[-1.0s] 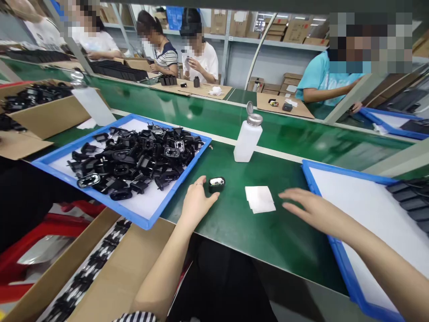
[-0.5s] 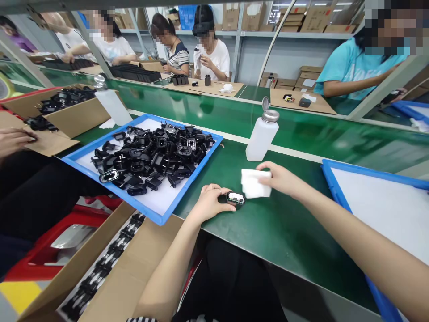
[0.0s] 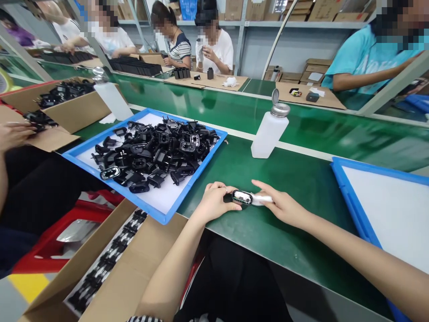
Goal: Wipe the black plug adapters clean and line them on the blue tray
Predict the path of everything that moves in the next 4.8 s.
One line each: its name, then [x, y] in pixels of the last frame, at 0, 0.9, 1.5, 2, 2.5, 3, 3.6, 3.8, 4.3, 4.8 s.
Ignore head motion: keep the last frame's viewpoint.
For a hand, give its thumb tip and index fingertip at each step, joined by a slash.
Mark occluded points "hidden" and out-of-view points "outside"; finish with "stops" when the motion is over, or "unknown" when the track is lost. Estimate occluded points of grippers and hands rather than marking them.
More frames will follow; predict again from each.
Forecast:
black plug adapter: [240, 198] [240, 198] [227, 198] [235, 199] [244, 200] [231, 201] [238, 201] [241, 201] [247, 208] [251, 202]
white wiping cloth: [261, 199] [270, 198] [239, 193] [234, 194] [260, 191] [244, 198] [232, 196] [251, 201] [264, 201] [265, 228]
left hand: [242, 206]/[239, 194] [242, 207]/[241, 194] [238, 206]/[236, 199] [238, 204]/[236, 200] [242, 210]/[242, 196] [241, 205]/[240, 199] [240, 209]/[237, 201] [243, 211]/[243, 199] [251, 213]/[242, 205] [247, 210]/[245, 208]
right hand: [263, 197]/[250, 181] [274, 192]/[264, 175] [265, 207]/[237, 208] [253, 205]/[228, 206] [267, 191]/[250, 183] [257, 213]/[235, 205] [260, 201]/[236, 197] [275, 210]/[249, 206] [275, 200]/[258, 186] [274, 226]/[253, 215]

